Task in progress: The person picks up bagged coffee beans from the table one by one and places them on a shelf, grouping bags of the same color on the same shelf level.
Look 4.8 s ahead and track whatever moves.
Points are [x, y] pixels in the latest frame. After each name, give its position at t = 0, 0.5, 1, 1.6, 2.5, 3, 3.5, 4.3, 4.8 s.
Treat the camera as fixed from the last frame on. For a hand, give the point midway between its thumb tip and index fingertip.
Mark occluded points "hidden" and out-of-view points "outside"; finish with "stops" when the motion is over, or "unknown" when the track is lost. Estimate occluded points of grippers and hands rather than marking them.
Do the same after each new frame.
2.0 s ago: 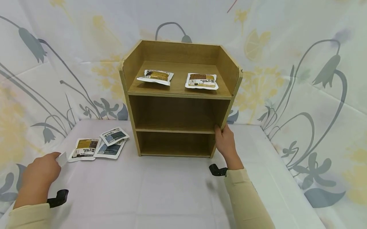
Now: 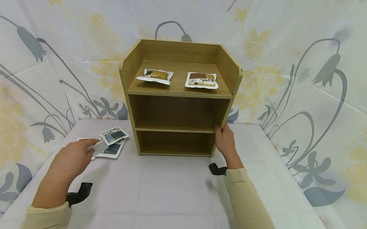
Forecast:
white and brown coffee bag: [97, 148] [111, 145] [126, 140] [140, 131] [158, 126] [161, 123] [159, 119] [159, 115] [158, 115]
left hand: [100, 146] [113, 143] [127, 138] [141, 130] [158, 125] [162, 125] [164, 126] [164, 120] [162, 122]

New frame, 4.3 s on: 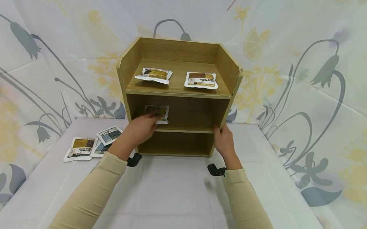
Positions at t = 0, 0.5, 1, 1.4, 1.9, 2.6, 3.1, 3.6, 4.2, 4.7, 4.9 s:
left hand: [162, 120] [160, 122] [158, 123] [153, 127] [145, 130] [130, 135] [121, 139] [112, 144] [102, 148] [97, 153] [95, 154]

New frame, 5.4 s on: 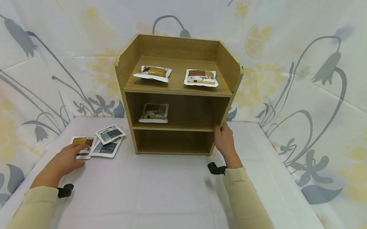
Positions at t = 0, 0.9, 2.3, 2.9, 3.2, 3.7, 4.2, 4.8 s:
white and brown coffee bag: [81, 147] [81, 146] [83, 148] [87, 147] [90, 147] [96, 147] [105, 147] [121, 146]
left hand: [89, 154] [87, 152] [84, 146] [86, 142] [89, 142] [95, 142] [105, 141] [121, 141]

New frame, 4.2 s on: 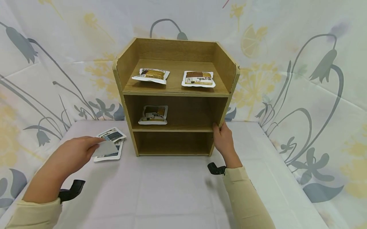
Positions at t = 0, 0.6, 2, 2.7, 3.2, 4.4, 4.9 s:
white and brown coffee bag: [104, 149] [118, 147] [167, 133] [181, 125] [190, 125] [193, 119] [194, 116]
left hand: [105, 144] [121, 143] [164, 132] [178, 124] [188, 125] [197, 125] [198, 122]

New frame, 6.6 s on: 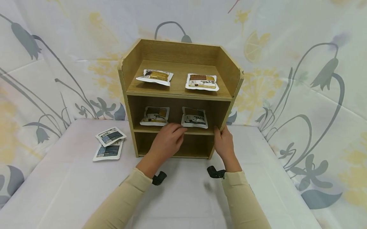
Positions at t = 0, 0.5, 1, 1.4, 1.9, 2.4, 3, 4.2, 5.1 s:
white and blue coffee bag: [108, 151] [108, 151] [108, 151] [108, 151] [108, 151] [108, 151] [108, 151] [114, 148] [116, 148]
left hand: [187, 132] [178, 137] [166, 142] [152, 144] [137, 145] [127, 148] [119, 152] [115, 153] [116, 152]

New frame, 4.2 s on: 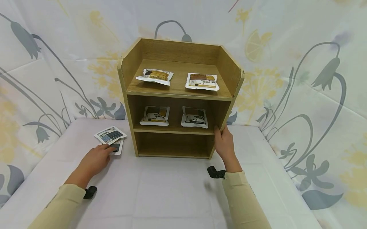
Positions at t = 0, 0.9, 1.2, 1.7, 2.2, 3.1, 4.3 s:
white and blue coffee bag: [113, 148] [116, 148] [117, 151] [122, 153] [130, 153] [155, 154] [186, 150]
left hand: [115, 153] [116, 151] [116, 151] [120, 150] [126, 149] [151, 149] [181, 145]

